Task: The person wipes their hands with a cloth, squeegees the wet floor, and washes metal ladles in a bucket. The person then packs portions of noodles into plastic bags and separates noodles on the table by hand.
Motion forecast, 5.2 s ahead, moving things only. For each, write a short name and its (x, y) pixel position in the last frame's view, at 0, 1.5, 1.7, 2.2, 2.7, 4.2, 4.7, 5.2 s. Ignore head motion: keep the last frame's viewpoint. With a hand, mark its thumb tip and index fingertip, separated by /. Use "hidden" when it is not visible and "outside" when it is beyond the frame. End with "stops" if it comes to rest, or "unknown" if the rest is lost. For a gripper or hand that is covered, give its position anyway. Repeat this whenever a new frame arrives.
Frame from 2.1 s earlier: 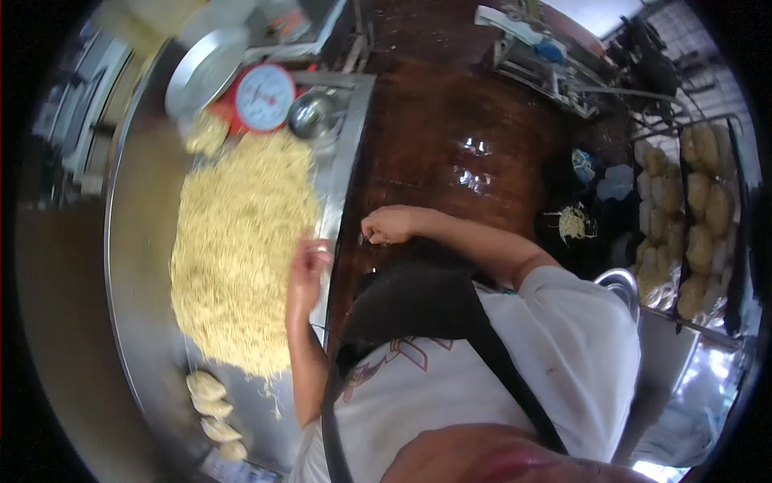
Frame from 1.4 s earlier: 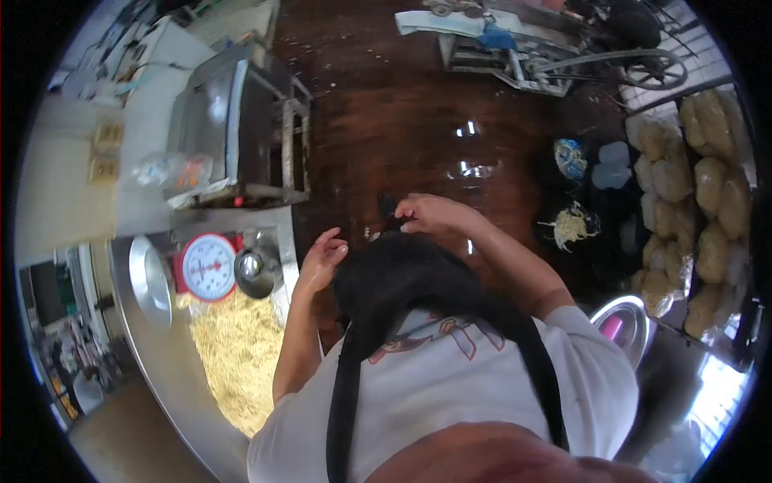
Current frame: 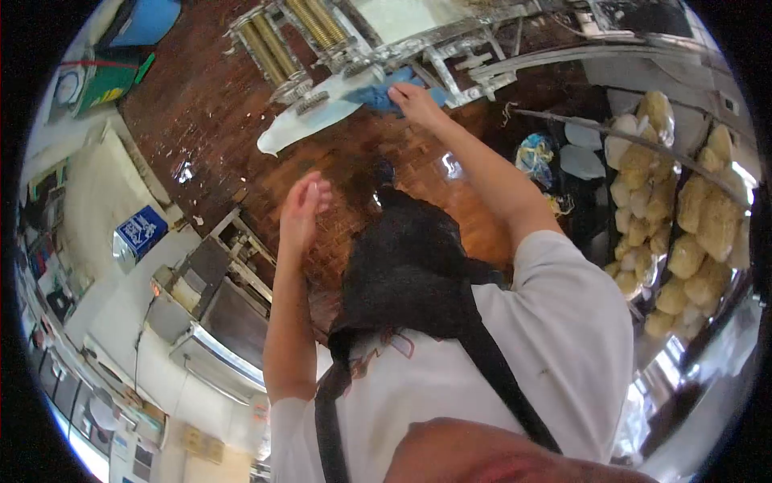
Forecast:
blue cloth: (384, 94) (286, 322) (343, 248) (251, 209) (318, 155) (440, 73) (413, 102) (413, 102)
left hand: (316, 186)/(316, 174) (199, 359)/(183, 336) (195, 233)/(179, 213) (326, 143)/(310, 110) (268, 173)/(255, 139) (261, 204)/(246, 180) (162, 256)/(158, 246) (86, 153)/(90, 146)
right hand: (388, 96)/(387, 92) (274, 357)/(230, 338) (262, 380)/(191, 376) (224, 187)/(206, 151) (214, 215)/(172, 158) (433, 91)/(429, 70) (319, 95)/(324, 81) (281, 33)/(286, 29)

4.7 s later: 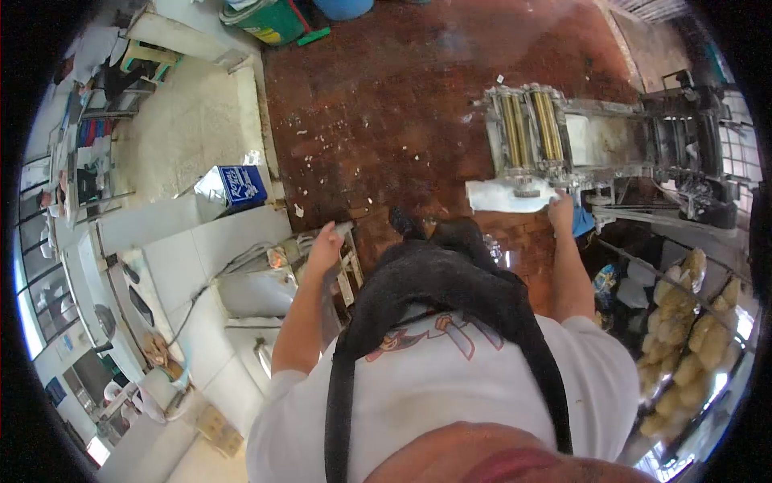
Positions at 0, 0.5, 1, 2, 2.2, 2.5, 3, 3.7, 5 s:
red-handled green floor squeegee: (299, 14) (299, 14) (299, 14) outside outside outside outside outside outside
left hand: (341, 239)/(335, 225) (322, 74)/(320, 70) (303, 137)/(307, 144) outside outside outside outside outside outside
right hand: (553, 198)/(557, 190) (536, 129)/(536, 127) outside unknown

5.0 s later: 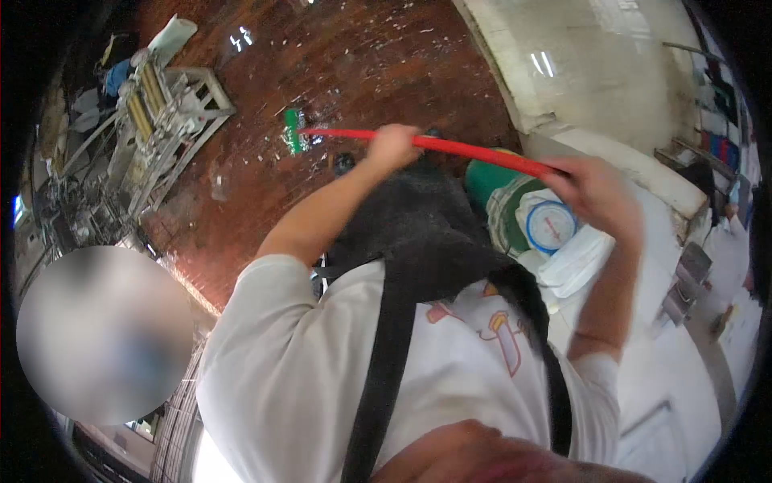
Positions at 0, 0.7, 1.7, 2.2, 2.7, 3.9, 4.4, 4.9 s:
red-handled green floor squeegee: (420, 141) (455, 109) (516, 81) (591, 55) outside outside outside hidden
left hand: (425, 148)/(414, 144) (419, 105)/(408, 103) (466, 92)/(453, 87) (575, 88)/(566, 85) (409, 31)/(397, 28) outside outside outside
right hand: (547, 181)/(542, 166) (525, 164)/(516, 149) (581, 155)/(573, 140) (696, 119)/(693, 108) (530, 26)/(519, 17) unknown

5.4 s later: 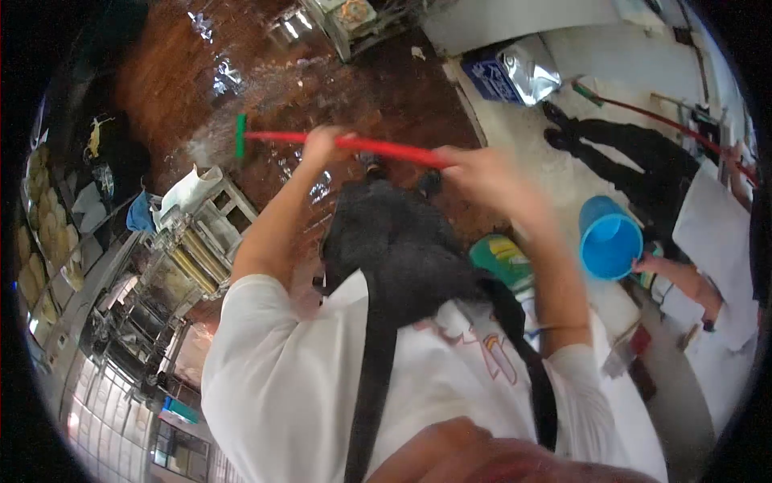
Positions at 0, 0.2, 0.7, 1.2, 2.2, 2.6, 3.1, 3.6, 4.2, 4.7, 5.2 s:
red-handled green floor squeegee: (344, 142) (479, 95) (437, 44) (315, 147) (400, 317) (317, 341) (299, 371) (247, 363) (243, 368) (254, 419) (270, 391)
left hand: (356, 135)/(346, 134) (487, 98)/(472, 96) (459, 57)/(450, 56) (325, 140)/(318, 139) (416, 285)/(410, 284) (323, 323)/(323, 320) (307, 353)/(306, 348) (251, 343)/(249, 342) (244, 348)/(240, 347) (251, 388)/(258, 387) (279, 358)/(284, 357)
right hand: (451, 176)/(446, 159) (656, 189)/(652, 155) (574, 31)/(563, 15) (414, 184)/(407, 165) (462, 390)/(466, 372) (352, 375)/(347, 363) (327, 422)/(319, 411) (265, 387)/(259, 379) (253, 385)/(248, 377) (227, 459)/(225, 451) (234, 417)/(239, 416)

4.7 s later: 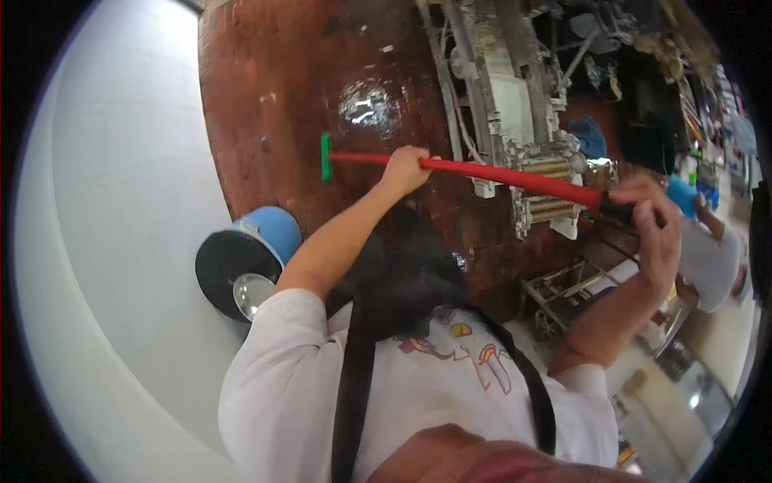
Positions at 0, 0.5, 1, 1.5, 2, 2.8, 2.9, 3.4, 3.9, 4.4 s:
red-handled green floor squeegee: (432, 164) (373, 161) (371, 9) (315, 5) (252, 10) outside outside outside outside hidden
left hand: (436, 161)/(420, 165) (375, 171)/(374, 182) (397, 11)/(392, 22) (340, 17)/(337, 26) (280, 40)/(276, 49) outside (257, 16)/(254, 18) outside outside outside
right hand: (632, 199)/(611, 195) (417, 54)/(402, 64) unknown

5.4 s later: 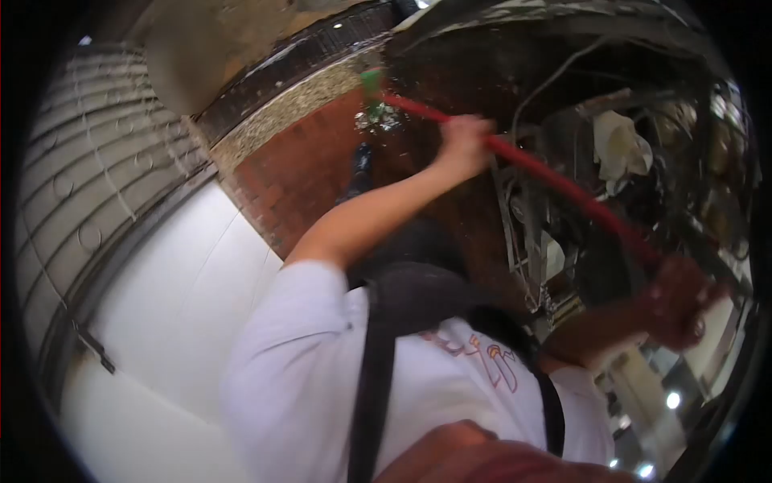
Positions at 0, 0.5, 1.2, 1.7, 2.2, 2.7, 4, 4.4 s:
red-handled green floor squeegee: (492, 142) (466, 103) (487, 130) (497, 181) (486, 282) (386, 209) (405, 139) (506, 106)
left hand: (494, 139)/(484, 139) (462, 104)/(450, 102) (467, 137)/(465, 130) (473, 169)/(464, 162) (471, 263)/(469, 249) (374, 215)/(376, 213) (385, 147)/(390, 148) (487, 108)/(490, 106)
right hand: (696, 301)/(696, 278) (658, 164)/(648, 156) (625, 249)/(622, 241) (619, 301)/(618, 296) (495, 399)/(498, 387) (348, 328)/(360, 317) (356, 213)/(366, 209) (472, 139)/(473, 140)

